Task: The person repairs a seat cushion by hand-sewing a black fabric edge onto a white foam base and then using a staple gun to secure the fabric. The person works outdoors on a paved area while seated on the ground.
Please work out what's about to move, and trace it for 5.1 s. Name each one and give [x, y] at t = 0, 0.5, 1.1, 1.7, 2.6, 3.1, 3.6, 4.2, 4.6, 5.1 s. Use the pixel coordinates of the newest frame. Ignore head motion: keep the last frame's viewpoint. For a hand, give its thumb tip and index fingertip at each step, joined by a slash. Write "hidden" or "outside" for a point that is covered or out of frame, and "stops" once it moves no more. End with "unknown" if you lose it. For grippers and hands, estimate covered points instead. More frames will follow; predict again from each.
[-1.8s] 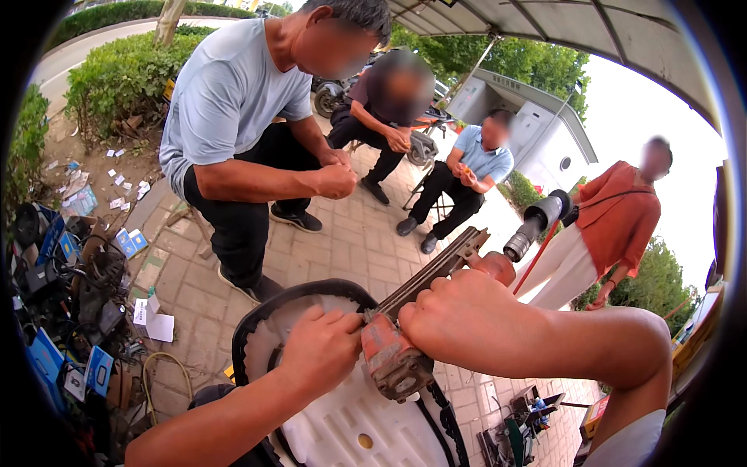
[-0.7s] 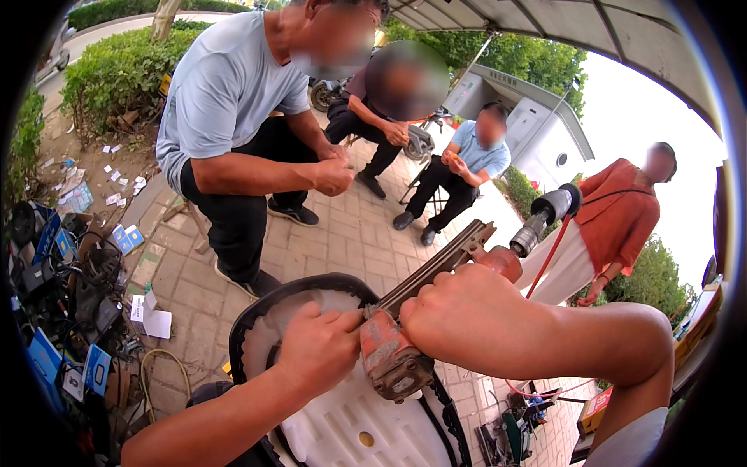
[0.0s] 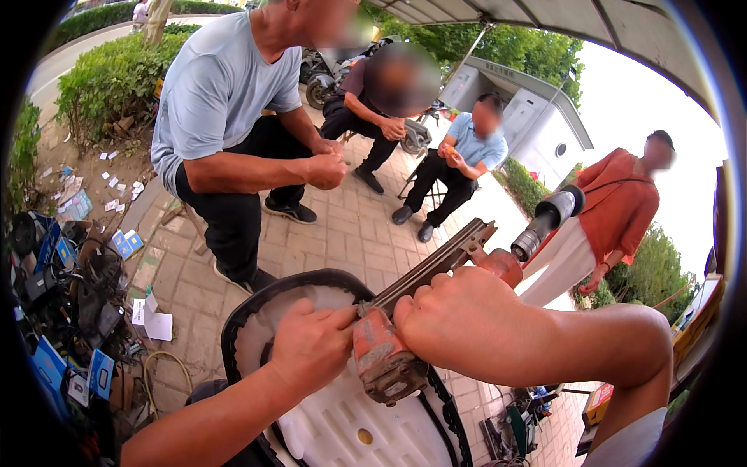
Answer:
seat cushion with white base and black cover: [344, 391] [345, 396] [361, 401] [369, 413] [389, 415] [387, 414] [371, 417] [358, 405] [352, 397] [342, 394]
red pneumatic staple gun: [420, 318] [460, 376] [452, 319] [411, 334] [417, 347] [412, 349] [414, 354] [422, 346] [457, 367] [445, 344]
left hand: [350, 341]/[364, 318] [347, 340]/[365, 326] [355, 341]/[368, 327] [374, 338]/[393, 314] [382, 338]/[401, 323] [382, 358]/[402, 342] [361, 370]/[385, 358] [355, 352]/[377, 334] [370, 343]/[372, 335] [366, 347]/[367, 340]
right hand: [433, 334]/[435, 324] [474, 383]/[477, 373] [444, 337]/[451, 330] [407, 354]/[416, 332] [408, 380]/[421, 338] [407, 378]/[420, 341] [405, 382]/[421, 344] [408, 373]/[415, 349] [457, 380]/[459, 347] [465, 351]/[463, 339]

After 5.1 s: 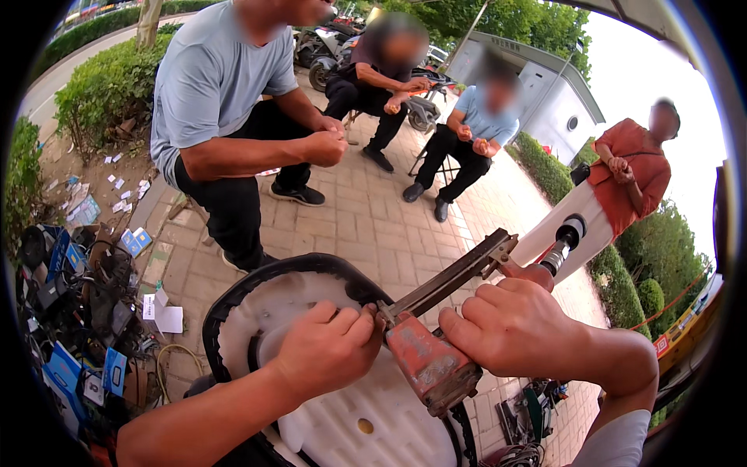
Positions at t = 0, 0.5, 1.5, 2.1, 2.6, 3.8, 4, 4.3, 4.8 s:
seat cushion with white base and black cover: [341, 383] [341, 376] [340, 375] [319, 386] [326, 393] [375, 441] [376, 424] [389, 420] [387, 426]
red pneumatic staple gun: [449, 329] [433, 319] [421, 314] [448, 331] [466, 349] [441, 390] [449, 373] [453, 375] [434, 393]
left hand: [366, 332]/[367, 324] [362, 340]/[360, 338] [360, 341]/[369, 324] [275, 339]/[276, 331] [250, 294]/[245, 273] [347, 403]/[397, 380] [378, 336]/[418, 324] [387, 315]/[415, 311] [362, 348]/[371, 297]
right hand: [472, 337]/[469, 324] [455, 330]/[456, 321] [444, 332]/[449, 320] [436, 361]/[444, 323] [454, 366]/[462, 353] [430, 420]/[451, 382] [434, 399]/[451, 372] [441, 401]/[452, 377] [432, 419]/[443, 394]

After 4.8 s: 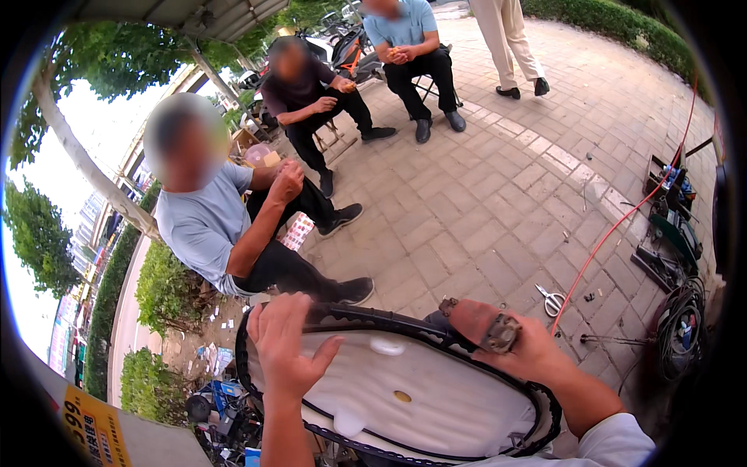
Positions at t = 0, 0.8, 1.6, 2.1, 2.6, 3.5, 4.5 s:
seat cushion with white base and black cover: [394, 385] [382, 384] [317, 405] [336, 348] [374, 349] [370, 355] [385, 338]
red pneumatic staple gun: [481, 325] [565, 374] stops
left hand: [331, 332]/[301, 299] [284, 336]/[266, 315] [265, 411]/[237, 372] [246, 292]/[227, 272] [415, 265]/[425, 236] [452, 312]/[440, 308] [405, 322]/[401, 314]
right hand: [479, 357]/[489, 322] [544, 333]/[551, 320] [456, 430]/[420, 374] [445, 333]/[420, 294] [438, 447]/[442, 404] [469, 331]/[467, 289] [549, 365]/[552, 364]

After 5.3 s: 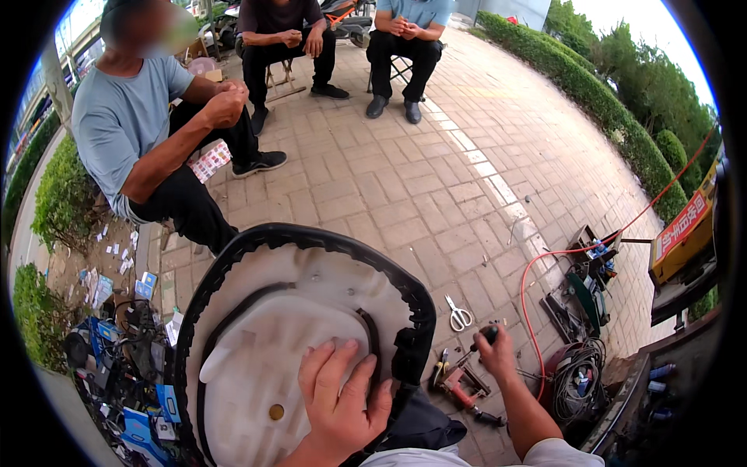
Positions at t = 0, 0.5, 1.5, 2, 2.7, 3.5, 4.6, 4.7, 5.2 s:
seat cushion with white base and black cover: [298, 356] [295, 370] [305, 363] [305, 356] [317, 355] [327, 364] [315, 360] stops
green-handled screwdriver: [487, 336] [436, 354] [458, 346] [548, 376] [467, 374] [488, 385] [478, 359] [484, 365] [494, 384]
left hand: [388, 381]/[372, 359] [418, 388]/[396, 390] [422, 356]/[429, 333] [421, 349]/[421, 330] [439, 359]/[435, 341] [440, 364]/[439, 346] [431, 360]/[430, 342] [436, 364]/[434, 347] [418, 344]/[419, 338]
right hand: [474, 342]/[479, 337] [413, 342]/[425, 322] [444, 347]/[445, 320] [634, 378]/[582, 330] [464, 402]/[501, 349] [482, 405]/[505, 381] [501, 379]/[504, 362] [505, 383]/[505, 361] [475, 406]/[499, 387]

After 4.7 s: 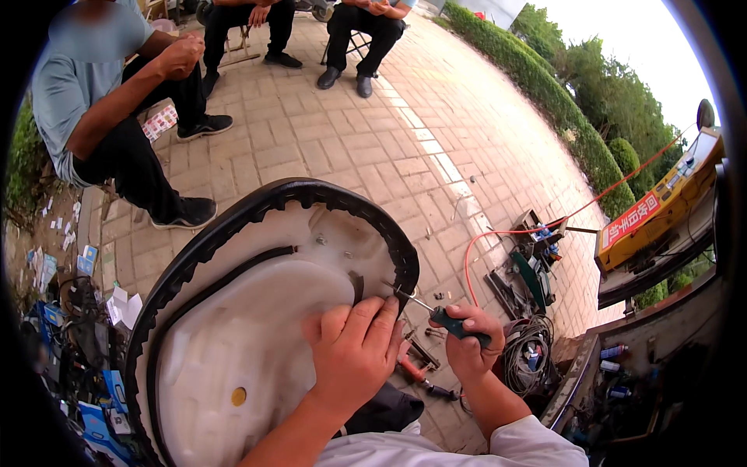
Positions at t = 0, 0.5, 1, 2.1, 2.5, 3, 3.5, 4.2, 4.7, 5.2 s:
green-handled screwdriver: [448, 321] [449, 340] [467, 343] [480, 325] [479, 322] [459, 295] [449, 325] [454, 327] [449, 332] [456, 339]
left hand: [392, 325]/[390, 305] [374, 300]/[376, 293] [371, 294]/[366, 284] [338, 289]/[344, 268] [353, 288]/[356, 280] [329, 300]/[328, 289] [336, 304]/[325, 299] [353, 285]/[363, 273] [356, 286]/[363, 274] [366, 299]/[373, 286]
right hand: [468, 343]/[466, 321] [442, 367]/[468, 344] [457, 366]/[483, 342] [497, 341]/[501, 321] [492, 336]/[495, 316] [472, 310]/[479, 288] [436, 354]/[484, 328] [446, 347]/[482, 338] [435, 351]/[482, 343] [440, 364]/[489, 348]

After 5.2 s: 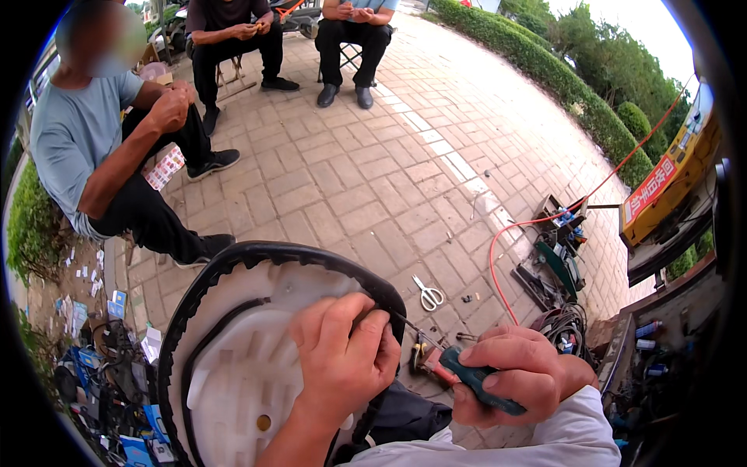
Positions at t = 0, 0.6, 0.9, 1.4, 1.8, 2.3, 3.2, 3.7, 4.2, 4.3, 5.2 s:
green-handled screwdriver: [460, 367] [480, 315] [480, 327] [467, 272] [481, 324] [476, 284] [480, 296] [474, 308] [487, 305] [528, 276] [412, 322]
left hand: [377, 328]/[381, 317] [377, 328]/[381, 321] [376, 325]/[380, 314] [383, 322]/[383, 311] [380, 326]/[381, 311] [388, 321]/[384, 310] [377, 318]/[374, 311] [382, 318]/[379, 312] [373, 328]/[375, 319] [376, 340]/[381, 330] [347, 346]/[347, 334]
right hand: [449, 388]/[489, 377] [484, 329]/[511, 298] [478, 345]/[506, 317] [485, 273]/[490, 246] [485, 342]/[504, 329] [488, 295]/[498, 265] [479, 307]/[496, 279] [472, 327]/[491, 300] [506, 299]/[506, 270] [550, 255]/[537, 239] [375, 333]/[370, 298]

